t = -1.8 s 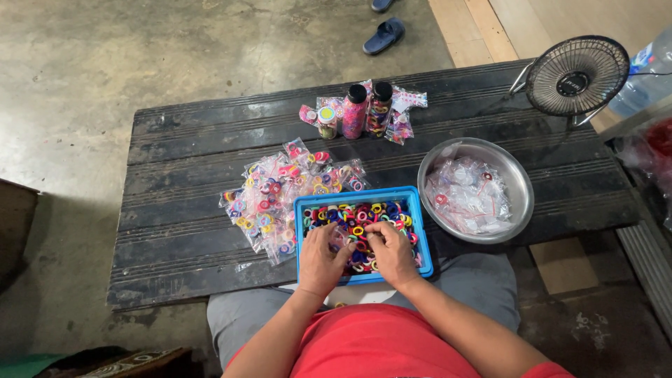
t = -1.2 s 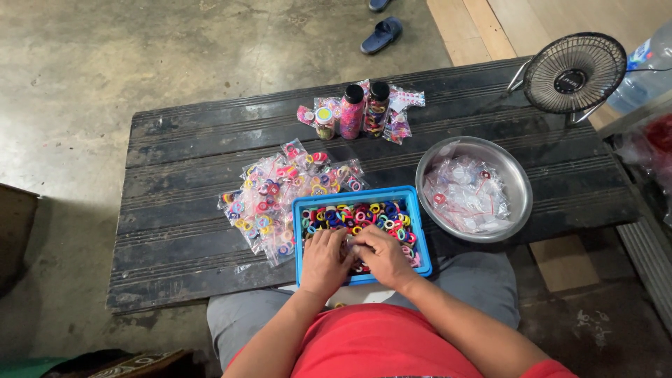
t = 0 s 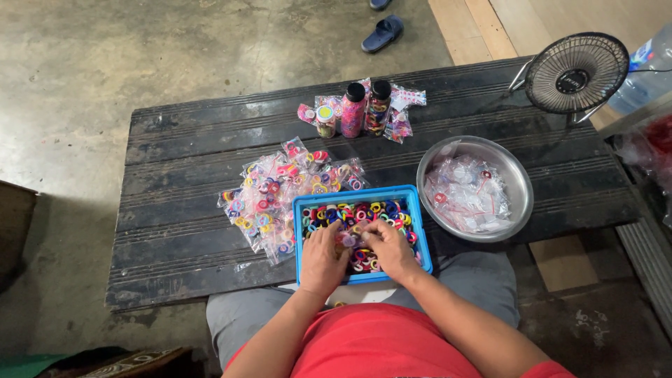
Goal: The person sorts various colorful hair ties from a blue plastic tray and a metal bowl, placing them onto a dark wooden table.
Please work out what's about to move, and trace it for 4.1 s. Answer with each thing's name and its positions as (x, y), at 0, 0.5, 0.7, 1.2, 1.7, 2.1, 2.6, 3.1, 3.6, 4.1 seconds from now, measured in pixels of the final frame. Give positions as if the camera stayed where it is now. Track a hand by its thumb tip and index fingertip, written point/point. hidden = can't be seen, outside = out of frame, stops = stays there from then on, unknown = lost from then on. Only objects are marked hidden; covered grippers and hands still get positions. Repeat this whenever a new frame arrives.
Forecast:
small clear bag of hair ties: (350, 238) (354, 244) (351, 243) (328, 223) (291, 160) (323, 167) hidden hidden hidden hidden
left hand: (349, 251)/(339, 224) (355, 248)/(349, 243) (350, 245)/(342, 249) (316, 225)/(315, 232) (284, 168)/(281, 156) (316, 178)/(305, 160) (347, 240)/(342, 221) (351, 253)/(345, 226) (348, 242)/(340, 231) (346, 243)/(339, 232)
right hand: (364, 236)/(361, 235) (356, 247)/(351, 251) (354, 246)/(354, 240) (365, 233)/(364, 234) (365, 231)/(363, 233) (365, 231)/(361, 232) (362, 234)/(362, 234) (367, 236)/(361, 230) (446, 193)/(452, 175) (470, 196)/(466, 199)

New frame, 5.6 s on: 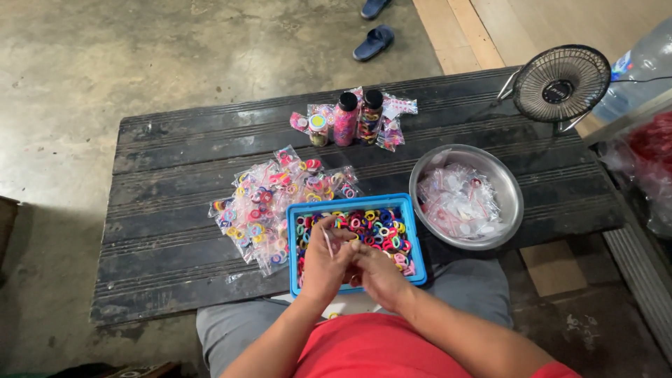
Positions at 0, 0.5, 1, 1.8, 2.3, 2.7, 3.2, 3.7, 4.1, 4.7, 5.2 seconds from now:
small empty clear zip bag: (335, 246) (344, 256) (351, 252) (350, 250) (350, 239) (348, 238) (346, 240) (342, 237) (345, 240) stops
left hand: (355, 243)/(332, 218) (343, 249)/(338, 247) (355, 258)/(352, 231) (364, 263)/(351, 233) (357, 256)/(351, 255) (349, 253)/(346, 255) (347, 252)/(342, 256) (351, 252)/(344, 254) (353, 256)/(348, 253) (349, 255)/(345, 256) (351, 257)/(344, 258)
right hand: (346, 253)/(342, 259) (348, 255)/(345, 254) (348, 254)/(355, 257) (350, 255)/(351, 256) (357, 249)/(359, 254) (356, 250)/(358, 258) (355, 251)/(356, 255) (354, 255)/(355, 255) (356, 254)/(357, 261) (355, 253)/(360, 257) (356, 251)/(361, 257)

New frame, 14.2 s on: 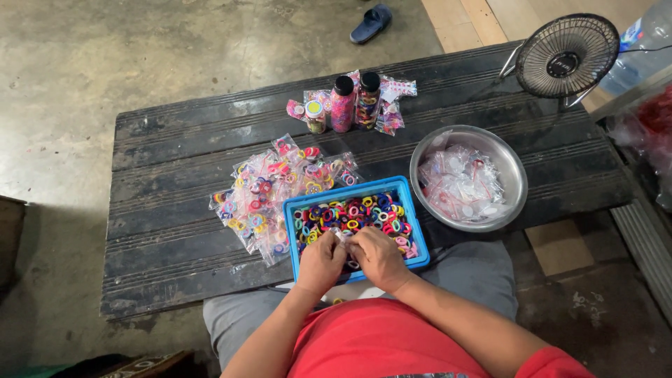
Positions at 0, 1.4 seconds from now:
left hand: (343, 246)/(337, 249) (351, 255)/(344, 224)
right hand: (349, 243)/(350, 245) (340, 263)/(337, 239)

